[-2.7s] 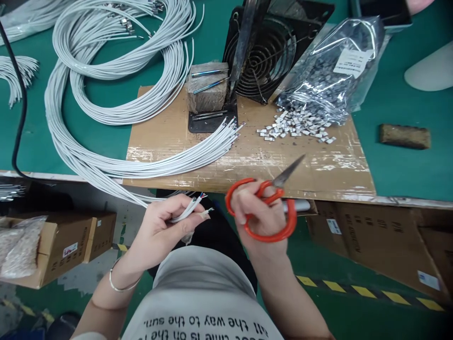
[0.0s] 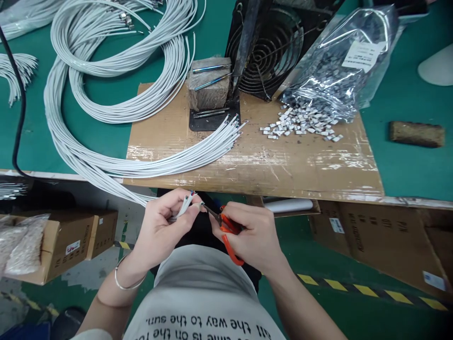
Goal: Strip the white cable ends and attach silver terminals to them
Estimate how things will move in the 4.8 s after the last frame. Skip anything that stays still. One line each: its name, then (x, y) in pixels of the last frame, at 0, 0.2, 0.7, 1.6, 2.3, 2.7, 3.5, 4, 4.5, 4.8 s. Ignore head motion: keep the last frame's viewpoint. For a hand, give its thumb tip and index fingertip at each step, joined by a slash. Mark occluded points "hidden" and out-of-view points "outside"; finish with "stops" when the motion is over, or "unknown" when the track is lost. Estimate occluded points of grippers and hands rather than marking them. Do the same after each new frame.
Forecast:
red-handled scissors: (226, 226) (226, 226) (224, 224) (241, 224) (224, 226) (255, 220) (249, 212) (252, 221) (236, 230) (236, 230)
small bunch of white cables: (178, 213) (178, 213) (178, 213) (173, 211) (176, 214) (183, 213) (192, 218) (188, 215) (186, 222) (186, 222)
left hand: (197, 203)/(198, 215) (198, 203)/(198, 214) (197, 202)/(198, 213) (196, 202)/(202, 210) (196, 208)/(200, 212) (207, 207)/(214, 211) (213, 214)/(211, 227) (210, 205)/(213, 216) (210, 211)/(212, 219) (210, 212)/(211, 219)
right hand: (219, 219)/(242, 235) (219, 217)/(242, 236) (221, 214)/(240, 236) (220, 207)/(242, 229) (217, 219)/(241, 232) (236, 199)/(257, 229) (213, 208)/(213, 215) (222, 209)/(239, 225) (217, 221)/(247, 238) (224, 221)/(253, 236)

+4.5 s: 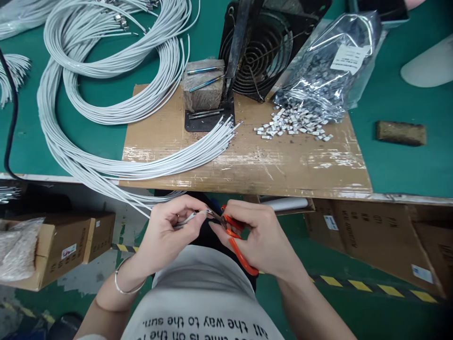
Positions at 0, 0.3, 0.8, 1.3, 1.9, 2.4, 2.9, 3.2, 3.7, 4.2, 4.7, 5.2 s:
red-handled scissors: (232, 230) (232, 229) (231, 231) (231, 229) (228, 229) (302, 215) (247, 216) (228, 210) (227, 208) (233, 225) (224, 229) (223, 229)
small bunch of white cables: (182, 223) (182, 223) (182, 223) (182, 216) (182, 215) (176, 217) (177, 208) (174, 207) (174, 208) (171, 208) (173, 217) (173, 217)
left hand: (206, 210)/(208, 219) (205, 212)/(207, 219) (207, 213)/(210, 220) (203, 207)/(207, 218) (201, 207)/(204, 213) (196, 210)/(201, 218) (195, 202)/(195, 211) (192, 199)/(194, 216) (192, 203)/(193, 222) (192, 199)/(196, 214) (196, 205)/(196, 218) (195, 207)/(195, 219)
right hand: (213, 220)/(243, 237) (220, 221)/(248, 235) (223, 222)/(250, 236) (221, 223)/(247, 234) (223, 219)/(250, 240) (264, 194)/(268, 230) (218, 205)/(221, 218) (198, 212)/(196, 203) (192, 210)/(197, 216) (206, 210)/(222, 227) (214, 220)/(236, 239) (215, 218)/(237, 239)

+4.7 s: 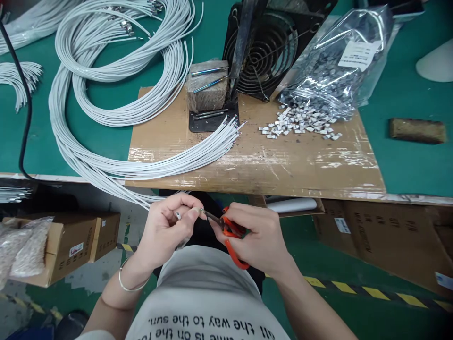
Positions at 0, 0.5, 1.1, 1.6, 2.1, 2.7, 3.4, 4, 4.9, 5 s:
red-handled scissors: (229, 230) (228, 229) (227, 228) (224, 235) (271, 215) (243, 225) (249, 229) (266, 216) (246, 209) (239, 214)
small bunch of white cables: (178, 216) (178, 216) (180, 216) (184, 219) (182, 211) (183, 218) (191, 216) (192, 209) (185, 225) (186, 225)
left hand: (201, 205)/(200, 217) (200, 206)/(200, 219) (201, 207)/(202, 219) (206, 212)/(208, 218) (197, 204)/(204, 217) (210, 211)/(212, 226) (212, 212)/(220, 222) (206, 205)/(201, 214) (212, 216)/(205, 226) (213, 216)/(205, 229)
right hand: (219, 220)/(242, 239) (220, 218)/(243, 239) (219, 215)/(239, 239) (216, 211)/(226, 236) (244, 197)/(253, 226) (218, 211)/(241, 228) (232, 210)/(250, 233) (231, 203)/(237, 215) (220, 198)/(232, 224) (209, 206)/(228, 230)

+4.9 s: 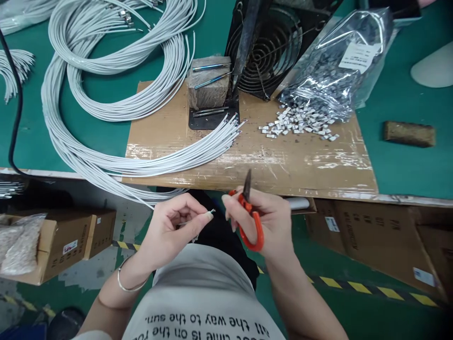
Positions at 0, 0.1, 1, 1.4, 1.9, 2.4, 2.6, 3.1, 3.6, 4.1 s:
red-handled scissors: (246, 208) (238, 212) (242, 226) (237, 230) (237, 230) (237, 226) (234, 226) (234, 229) (234, 229) (272, 216)
left hand: (211, 214)/(203, 224) (212, 214)/(204, 227) (209, 206)/(213, 215) (210, 213)/(210, 220) (212, 212)/(210, 220) (207, 207)/(210, 222) (205, 208)/(210, 224) (208, 213)/(210, 230) (209, 214)/(213, 232) (203, 210)/(209, 222)
right hand: (220, 196)/(231, 222) (209, 204)/(227, 228) (214, 218)/(239, 229) (219, 220)/(250, 236) (220, 219)/(254, 236) (221, 215)/(249, 233) (221, 218)/(246, 234) (224, 220)/(242, 237) (221, 216)/(239, 239) (248, 196)/(258, 225)

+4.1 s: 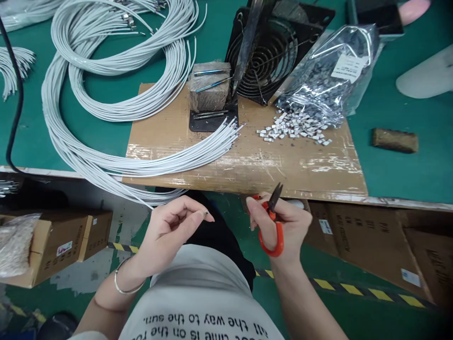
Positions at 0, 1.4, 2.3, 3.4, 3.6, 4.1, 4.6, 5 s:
red-handled scissors: (270, 216) (238, 218) (270, 202) (308, 197) (282, 205) (224, 220) (285, 210) (262, 195)
small bunch of white cables: (186, 218) (190, 214) (188, 214) (187, 202) (187, 202) hidden hidden hidden
small bunch of white cables: hidden hidden hidden hidden hidden (173, 172) (195, 189) (214, 195)
left hand: (203, 209)/(209, 222) (203, 206)/(206, 223) (202, 205)/(204, 228) (172, 177)/(174, 168) (171, 173)/(171, 164) (167, 175)/(171, 170) (186, 193)/(188, 190) (203, 195)/(208, 198)
right hand: (247, 197)/(256, 225) (213, 210)/(205, 206) (235, 191)/(229, 202) (279, 179)/(279, 212) (247, 192)/(241, 197) (224, 216)/(213, 215) (259, 199)/(256, 203) (236, 191)/(231, 183)

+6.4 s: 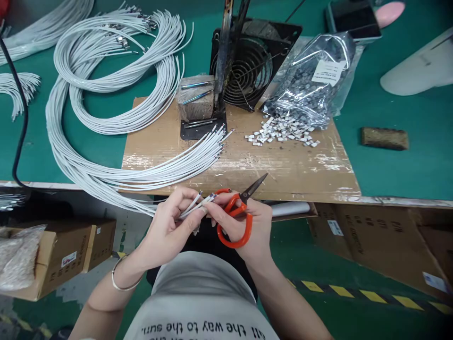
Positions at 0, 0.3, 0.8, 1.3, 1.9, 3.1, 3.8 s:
red-handled scissors: (239, 208) (241, 214) (246, 204) (266, 199) (233, 234) (238, 227) (224, 225)
small bunch of white cables: (189, 210) (185, 210) (185, 215) (186, 219) (183, 220) (181, 212) (179, 213)
left hand: (206, 207)/(201, 205) (206, 209)/(197, 214) (204, 213)/(195, 219) (203, 215)/(202, 219) (203, 216)/(210, 220) (199, 207)/(189, 213) (201, 210)/(199, 213)
right hand: (203, 201)/(206, 206) (203, 207)/(206, 215) (224, 190)/(222, 225) (235, 186)/(238, 214) (216, 227)/(246, 240) (219, 212)/(247, 232) (216, 217)/(242, 233)

